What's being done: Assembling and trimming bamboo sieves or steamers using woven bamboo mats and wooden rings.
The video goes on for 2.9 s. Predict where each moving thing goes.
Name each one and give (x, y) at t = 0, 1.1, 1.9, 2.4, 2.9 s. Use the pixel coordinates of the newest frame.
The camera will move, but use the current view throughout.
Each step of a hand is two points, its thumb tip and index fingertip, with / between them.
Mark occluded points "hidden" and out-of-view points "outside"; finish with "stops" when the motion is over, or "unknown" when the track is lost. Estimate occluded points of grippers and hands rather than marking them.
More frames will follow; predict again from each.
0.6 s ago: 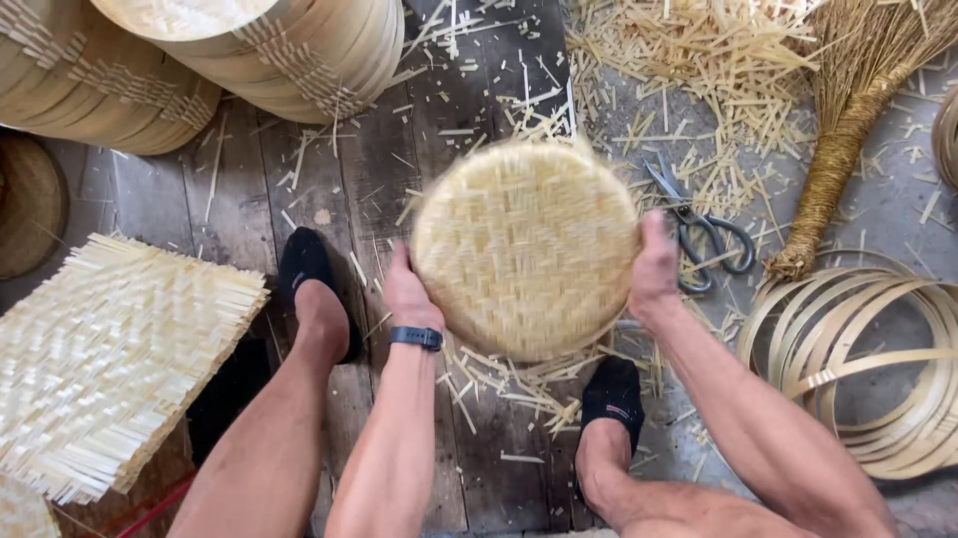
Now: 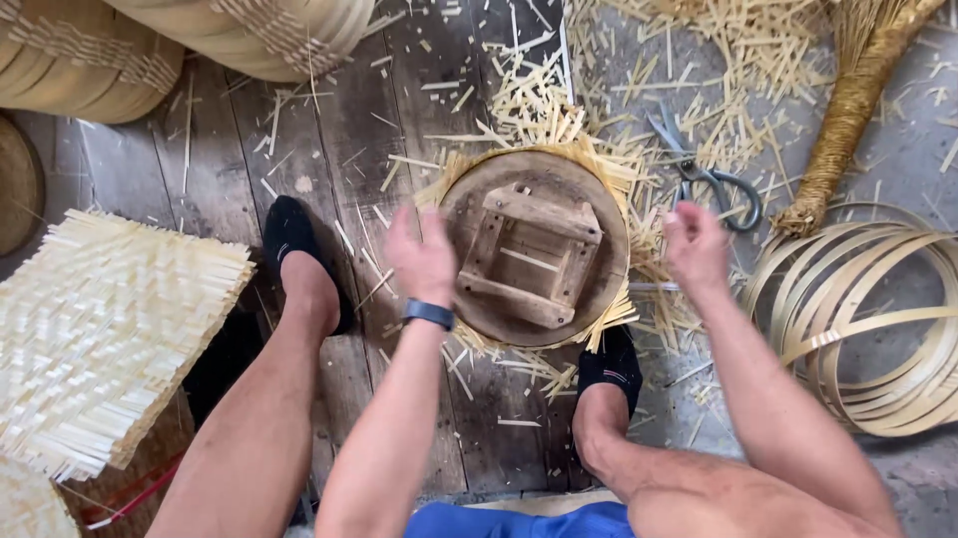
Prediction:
round woven bamboo sieve with wooden mold: (531, 247) (510, 246) stops
large metal scissors with grey-blue handles: (695, 173) (637, 225) (652, 213) (667, 221) (663, 204)
left hand: (438, 208)/(412, 206) (568, 252)/(531, 194) (566, 280)/(561, 210) (566, 283)/(548, 215) (578, 251)/(512, 205)
right hand: (671, 216)/(678, 206) (624, 251)/(664, 236) (648, 241)/(684, 241) (660, 237)/(694, 240) (657, 230)/(692, 231)

